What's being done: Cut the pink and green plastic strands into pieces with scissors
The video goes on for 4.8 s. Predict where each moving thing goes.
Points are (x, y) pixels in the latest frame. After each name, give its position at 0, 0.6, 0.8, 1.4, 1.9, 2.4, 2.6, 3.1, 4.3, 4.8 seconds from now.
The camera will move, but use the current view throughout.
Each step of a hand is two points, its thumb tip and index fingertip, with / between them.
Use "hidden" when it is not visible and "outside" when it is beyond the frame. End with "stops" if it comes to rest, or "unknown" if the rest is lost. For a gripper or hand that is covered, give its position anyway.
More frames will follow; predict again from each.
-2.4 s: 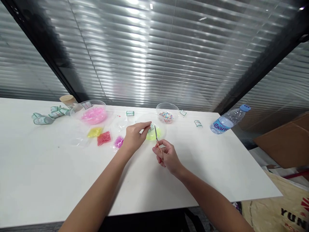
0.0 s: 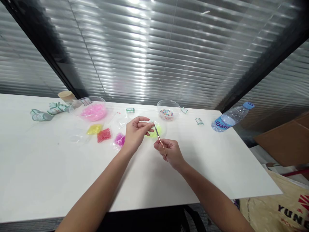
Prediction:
left hand: (155, 123)/(149, 121) (152, 124)/(152, 128) (150, 131)/(152, 131) (148, 126)/(152, 129) (150, 122)/(153, 122) (150, 123)/(152, 124) (150, 123)/(152, 124) (150, 123)/(152, 123) (154, 121)/(153, 119) (155, 121)/(151, 116)
right hand: (154, 144)/(157, 149) (157, 139)/(158, 144) (158, 137)/(159, 142) (158, 137)/(159, 141) (155, 142)/(157, 147) (156, 143)/(159, 148) (155, 143)/(158, 148) (153, 145)/(156, 148) stops

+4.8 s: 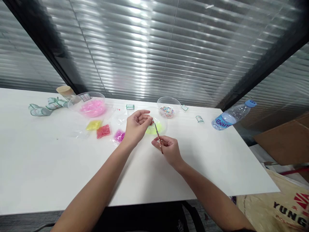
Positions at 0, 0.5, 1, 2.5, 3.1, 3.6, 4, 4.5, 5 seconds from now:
rose-gold metal scissors: (159, 137) (159, 137) (159, 137) (160, 137) (160, 137) (161, 137) (160, 137) (160, 137) (165, 132)
left hand: (155, 118)/(151, 113) (155, 120)/(151, 114) (155, 122)/(151, 117) (153, 119)/(153, 118) (152, 120)/(152, 115) (156, 122)/(154, 116) (156, 123)/(153, 117) (154, 123)/(154, 122) (148, 119)/(150, 120)
right hand: (152, 142)/(156, 146) (152, 142)/(156, 145) (153, 141)/(157, 146) (154, 139)/(158, 145) (154, 139)/(157, 144) (153, 139)/(157, 144) (153, 140)/(158, 145) (154, 140)/(157, 145) (158, 134)/(160, 141)

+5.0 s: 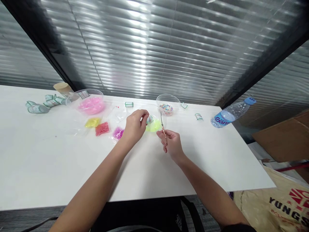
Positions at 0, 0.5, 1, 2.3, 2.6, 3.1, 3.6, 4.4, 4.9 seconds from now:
rose-gold metal scissors: (164, 130) (166, 128) (165, 128) (159, 133) stops
left hand: (147, 116)/(149, 117) (145, 124)/(152, 123) (147, 124)/(149, 126) (151, 119)/(152, 121) stops
right hand: (157, 131)/(159, 138) (159, 129)/(160, 135) (159, 130)/(160, 135) (152, 137)/(157, 142) stops

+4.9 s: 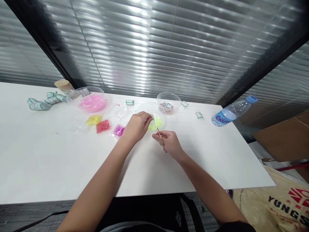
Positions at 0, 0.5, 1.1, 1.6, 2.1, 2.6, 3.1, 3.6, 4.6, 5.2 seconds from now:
rose-gold metal scissors: (159, 133) (170, 123) (169, 123) (166, 127) (160, 129) stops
left hand: (151, 118)/(152, 121) (149, 119)/(154, 120) (154, 122)/(157, 122) (150, 113)/(156, 111) (151, 116)/(155, 115) (150, 121)/(156, 120) (150, 121)/(156, 122) (151, 123)/(156, 122) (152, 122)/(156, 122) (152, 117)/(155, 119)
right hand: (153, 134)/(157, 141) (163, 124)/(164, 129) (163, 124)/(164, 129) (160, 130)/(163, 135) (156, 136)/(158, 140) (155, 136)/(159, 140) (155, 136)/(158, 140) (155, 136)/(159, 140) (156, 134)/(159, 139) (157, 134)/(164, 140)

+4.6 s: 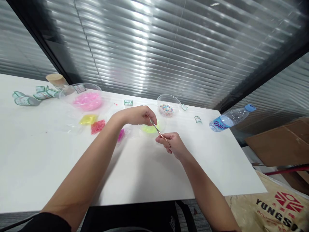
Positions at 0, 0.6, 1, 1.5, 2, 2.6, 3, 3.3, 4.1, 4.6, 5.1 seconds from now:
rose-gold metal scissors: (159, 133) (161, 134) (165, 131) (163, 133) (162, 133) (162, 133) (163, 132) (167, 131) (167, 131) (167, 130) (165, 131)
left hand: (151, 125)/(156, 126) (152, 120)/(154, 122) (151, 118)/(151, 118) (152, 122)/(157, 116) (154, 124)/(162, 118) (154, 125)/(162, 121) (150, 117)/(156, 119) (149, 127)/(155, 123) (152, 127)/(155, 128) (151, 117)/(153, 120) (154, 118)/(154, 118)
right hand: (155, 138)/(158, 144) (156, 139)/(163, 145) (159, 134)/(163, 140) (157, 139)/(162, 144) (158, 139)/(160, 143) (157, 138)/(160, 143) (158, 138)/(162, 142) (161, 135)/(166, 141) (161, 134)/(164, 139) (161, 134)/(164, 139) (159, 136)/(164, 141)

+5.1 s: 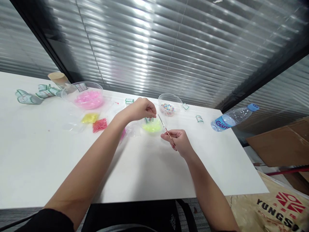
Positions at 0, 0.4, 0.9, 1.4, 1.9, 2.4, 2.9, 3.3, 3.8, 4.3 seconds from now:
left hand: (156, 117)/(155, 117) (157, 118)/(158, 116) (157, 120)/(158, 118) (157, 122)/(159, 119) (154, 120)/(158, 118) (155, 121)/(158, 120) (155, 121)/(158, 120) (153, 120)/(157, 119) (153, 117)/(156, 116) (157, 119)/(168, 107)

